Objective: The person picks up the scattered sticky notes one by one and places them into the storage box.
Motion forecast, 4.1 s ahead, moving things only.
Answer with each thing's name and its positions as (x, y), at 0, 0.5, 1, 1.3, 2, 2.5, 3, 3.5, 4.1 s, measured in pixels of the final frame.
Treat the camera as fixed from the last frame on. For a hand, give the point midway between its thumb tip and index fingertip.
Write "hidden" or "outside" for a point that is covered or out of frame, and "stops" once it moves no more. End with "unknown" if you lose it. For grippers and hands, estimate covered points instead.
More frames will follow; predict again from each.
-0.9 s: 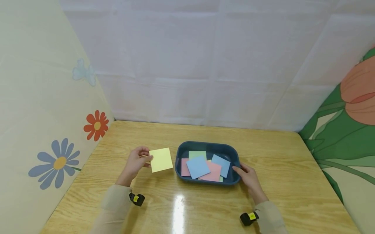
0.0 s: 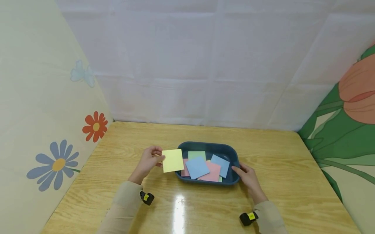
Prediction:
yellow sticky note pad: (173, 161) (178, 160) (185, 159) (190, 159) (198, 156) (204, 153) (210, 152) (214, 149) (216, 154)
left hand: (164, 156) (170, 155) (178, 154) (183, 154) (191, 150) (198, 147) (205, 145) (210, 142) (214, 147)

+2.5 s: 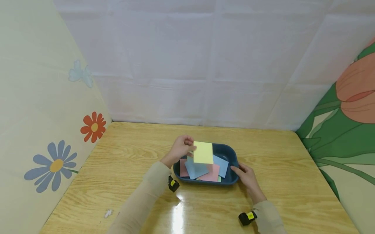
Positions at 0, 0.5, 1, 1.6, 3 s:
yellow sticky note pad: (203, 153) (209, 152) (213, 149) (216, 154) hidden
left hand: (197, 147) (204, 145) (209, 142) (213, 147) unknown

